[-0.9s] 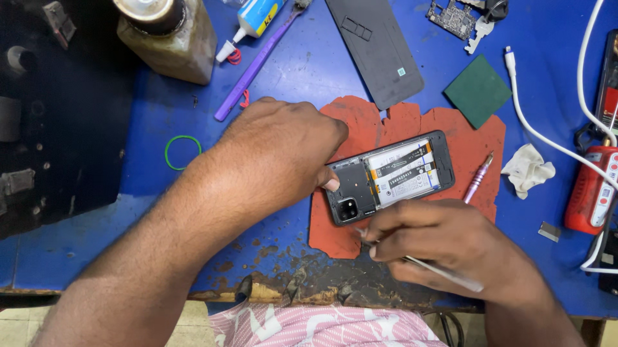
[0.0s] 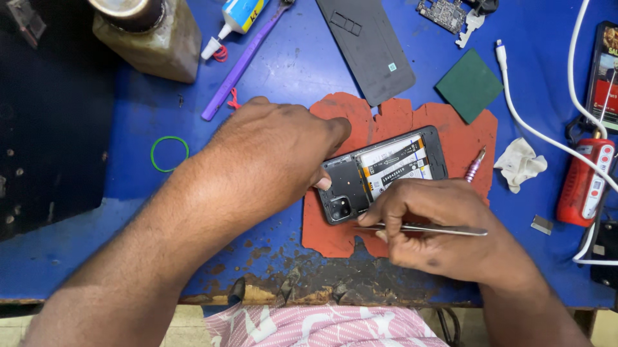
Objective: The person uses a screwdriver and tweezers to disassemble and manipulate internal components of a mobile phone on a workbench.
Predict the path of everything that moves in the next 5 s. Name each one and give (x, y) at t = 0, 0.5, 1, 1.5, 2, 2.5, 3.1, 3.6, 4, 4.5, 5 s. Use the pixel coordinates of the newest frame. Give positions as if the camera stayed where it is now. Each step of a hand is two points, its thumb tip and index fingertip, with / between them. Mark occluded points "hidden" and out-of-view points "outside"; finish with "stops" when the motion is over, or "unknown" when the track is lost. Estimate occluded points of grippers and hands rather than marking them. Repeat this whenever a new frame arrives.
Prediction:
metal tweezers: (425, 228) (469, 216) (521, 193) (528, 193) (526, 192) (545, 176) (479, 231) (468, 218) (463, 212) (465, 200) (471, 181)
left hand: (325, 181)/(324, 147) (327, 184)/(320, 155) (329, 180)/(317, 154) (330, 180)/(319, 156) (330, 181)/(321, 157) (352, 189)/(339, 146) (372, 220)/(379, 137) (371, 220)/(377, 139) (371, 218)/(377, 140) (371, 217)/(378, 144) (369, 216)/(382, 141)
right hand: (384, 238)/(399, 230) (436, 223)/(442, 217) (478, 199)/(491, 195) (485, 200)/(494, 194) (477, 196)/(491, 190) (497, 175)/(514, 167) (459, 201)/(474, 210) (450, 193)/(462, 198) (444, 191)/(457, 190) (444, 182)/(458, 179) (440, 161)/(458, 166)

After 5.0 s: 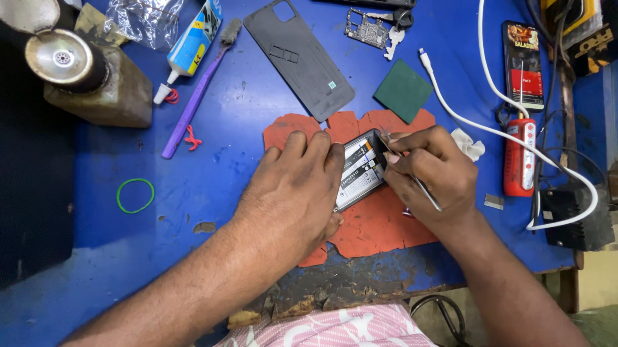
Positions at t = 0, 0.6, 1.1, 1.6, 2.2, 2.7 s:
metal tweezers: (412, 174) (412, 176) (417, 171) (414, 169) (425, 166) hidden
left hand: (330, 222)/(328, 153) (326, 226)/(329, 155) (326, 224)/(329, 153) (325, 224)/(328, 150) (324, 224)/(328, 147) (318, 227)/(331, 150)
right hand: (384, 161)/(399, 163) (384, 164)/(398, 165) (390, 158)/(403, 161) (389, 156)/(401, 159) (401, 152)/(415, 156) (399, 158)/(385, 125)

